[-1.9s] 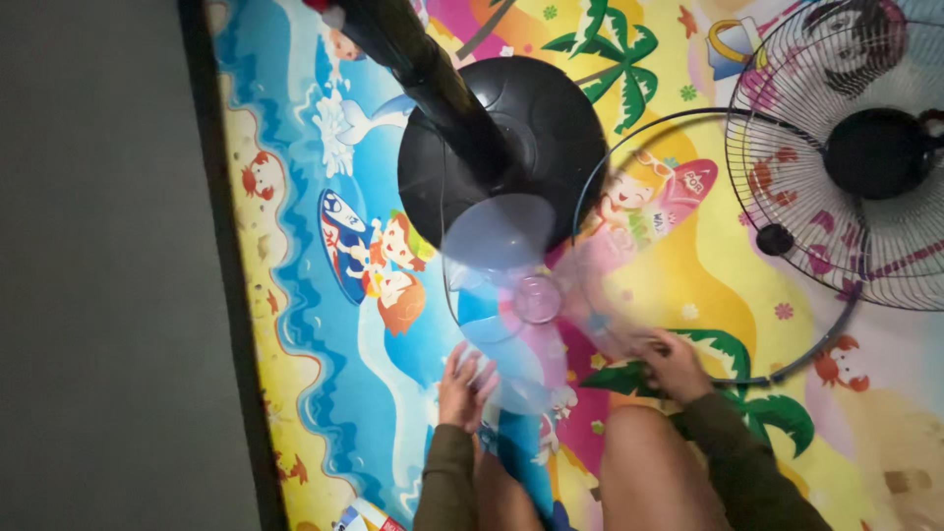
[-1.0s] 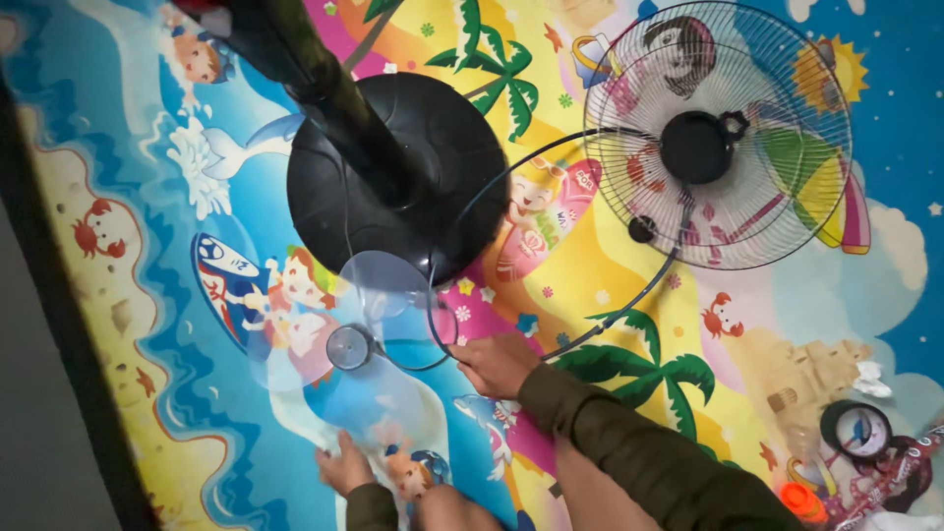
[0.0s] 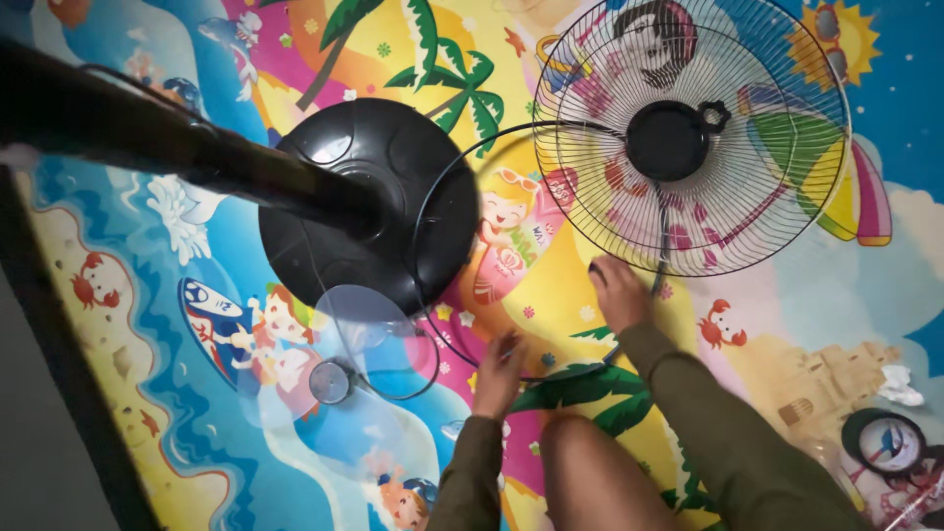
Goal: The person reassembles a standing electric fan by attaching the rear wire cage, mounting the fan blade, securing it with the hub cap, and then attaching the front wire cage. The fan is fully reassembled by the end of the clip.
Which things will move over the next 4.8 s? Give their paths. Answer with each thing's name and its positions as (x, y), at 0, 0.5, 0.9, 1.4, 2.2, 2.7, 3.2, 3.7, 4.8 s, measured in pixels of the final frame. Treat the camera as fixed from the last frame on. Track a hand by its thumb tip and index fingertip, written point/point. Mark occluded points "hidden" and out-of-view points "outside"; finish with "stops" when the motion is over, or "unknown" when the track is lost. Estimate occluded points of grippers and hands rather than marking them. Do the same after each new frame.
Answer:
black wire front cage: (665, 140) (678, 136) (558, 231) (500, 296) (527, 257) stops
white wire rear cage: (690, 143) (690, 143) (690, 129) (738, 115) (556, 265) (495, 293) (515, 287) (518, 282) (556, 253)
round black blade cap: (597, 270) (609, 309) (609, 309) (609, 309) (609, 309) (609, 309) (623, 302) (697, 283) (353, 338)
black star-shaped lock nut: (712, 117) (712, 117) (714, 102) (767, 84) (554, 233) (512, 251) stops
small black-handled screwdriver: hidden hidden (725, 281) (781, 285) (710, 370) (674, 345) hidden hidden hidden
left hand: (521, 346)/(515, 331) (610, 253)/(591, 238) (470, 386)/(462, 363) (437, 414)/(434, 397) (432, 376)/(429, 363) (423, 390)/(404, 369) (434, 377)/(417, 357) (439, 370)/(427, 353) (527, 388)/(516, 374)
right hand: (591, 272)/(594, 258) (684, 303)/(678, 301) (781, 254)/(734, 245) (799, 243)/(798, 216) (701, 330)/(687, 309) (670, 308)/(653, 315) (632, 301)/(645, 289) (686, 283)/(698, 272) (378, 354)/(366, 325)

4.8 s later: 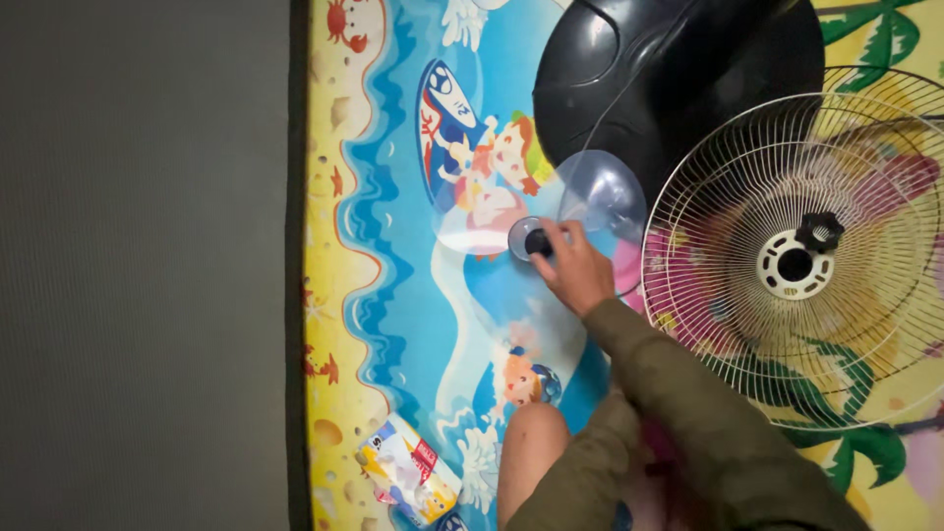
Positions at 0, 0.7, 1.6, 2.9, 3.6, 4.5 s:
white wire rear cage: (795, 264) (795, 264) (737, 272) (790, 316) hidden hidden
round black blade cap: (538, 242) (535, 280) stops
black star-shaped lock nut: (819, 232) (819, 232) (819, 232) outside hidden hidden
left hand: (662, 383)/(654, 360) (596, 338)/(596, 331) (608, 351)/(591, 313) outside/(510, 486) unknown
right hand: (542, 268)/(547, 231) (781, 360)/(781, 351) (923, 469)/outside outside unknown

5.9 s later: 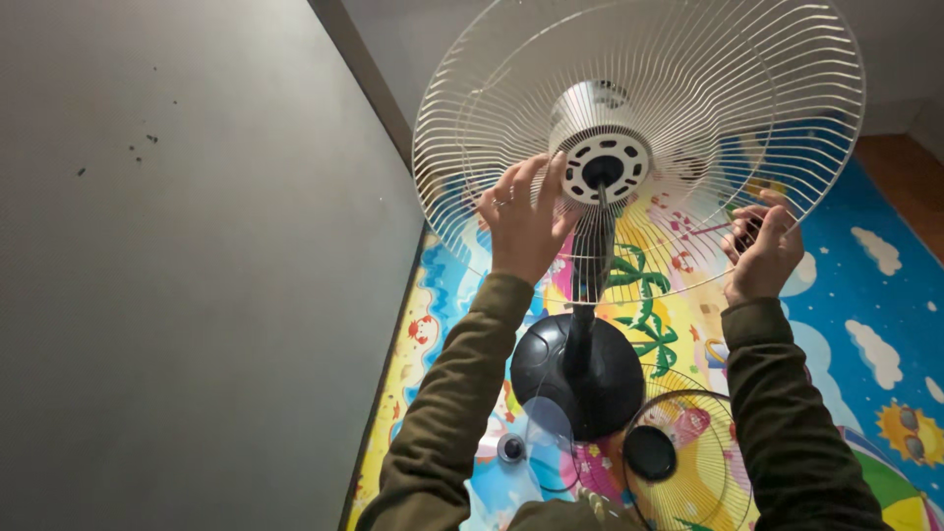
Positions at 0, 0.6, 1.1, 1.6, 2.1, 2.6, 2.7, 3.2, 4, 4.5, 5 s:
black star-shaped lock nut: (749, 233) (756, 230) (799, 262) (627, 219) (594, 180) stops
left hand: (582, 211)/(556, 155) (500, 62)/outside (480, 66)/(479, 68) (480, 65)/(480, 65) (482, 69)/(479, 71) (480, 67)/(482, 67) stops
right hand: (783, 205)/(765, 195) (790, 207)/(771, 192) (777, 245)/(808, 235) (608, 236)/(637, 200) (576, 198)/(600, 167) (589, 203)/(608, 163) (585, 203)/(610, 162) (581, 202)/(603, 157) (581, 199)/(606, 165) (589, 205)/(602, 165) (586, 204)/(598, 161)

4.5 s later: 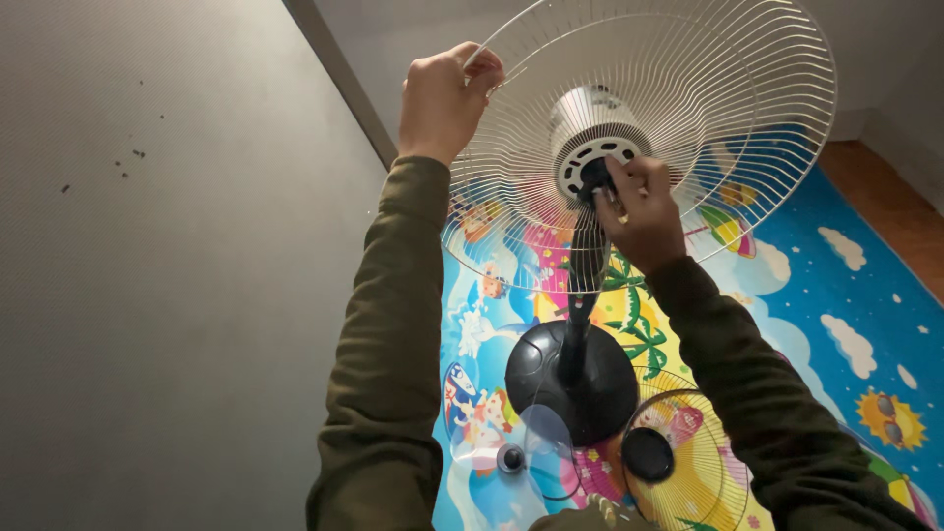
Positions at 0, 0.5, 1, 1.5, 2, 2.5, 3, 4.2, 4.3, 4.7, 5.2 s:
right hand: (598, 201)/(610, 161) (595, 200)/(607, 157) (587, 206)/(617, 201) (598, 193)/(616, 155) (592, 200)/(612, 156) (588, 198)/(613, 154) (579, 186)/(627, 177) (584, 207)/(618, 207) (590, 212)/(621, 208) (605, 210)/(615, 165) (608, 226)/(622, 193)

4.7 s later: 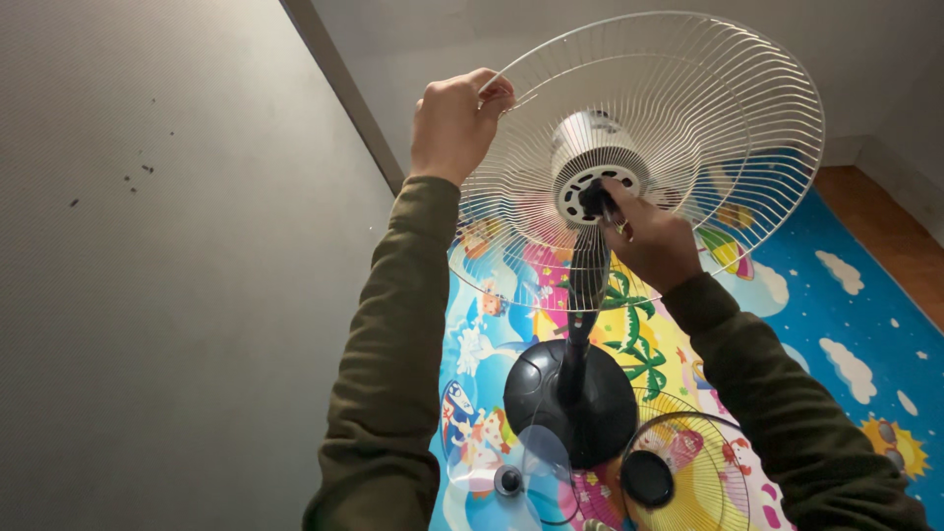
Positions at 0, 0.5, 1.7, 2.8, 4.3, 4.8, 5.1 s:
left hand: (508, 94)/(505, 88) (506, 95)/(505, 89) (504, 95)/(503, 88) (505, 95)/(507, 88) (508, 95)/(507, 91) (502, 94)/(502, 92) (504, 110)/(500, 109)
right hand: (604, 226)/(615, 182) (608, 242)/(621, 210) (588, 212)/(622, 190) (586, 214)/(619, 184) (593, 209)/(596, 181) (592, 191)/(624, 196) (588, 199)/(625, 187)

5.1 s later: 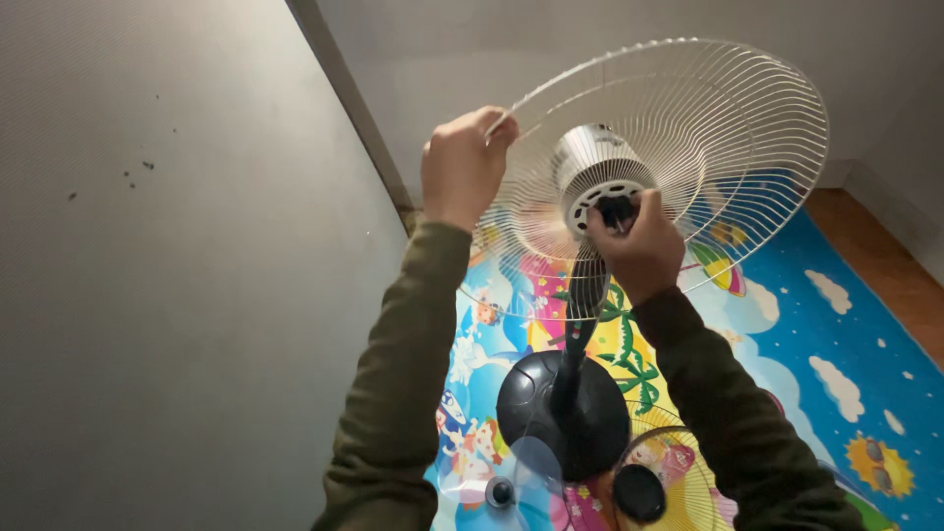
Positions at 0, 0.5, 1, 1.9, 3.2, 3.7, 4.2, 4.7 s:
left hand: (514, 121)/(510, 120) (497, 182)/(493, 171) (485, 157)/(478, 155) (485, 139)/(490, 124) (581, 232)/(581, 219) (478, 255)/(437, 230) (479, 255)/(478, 245) (479, 258)/(476, 248)
right hand: (592, 213)/(630, 203) (599, 235)/(630, 210) (597, 227)/(622, 196) (604, 227)/(611, 206) (598, 233)/(621, 203) (596, 230)/(615, 202) (597, 250)/(625, 240) (614, 245)/(643, 193)

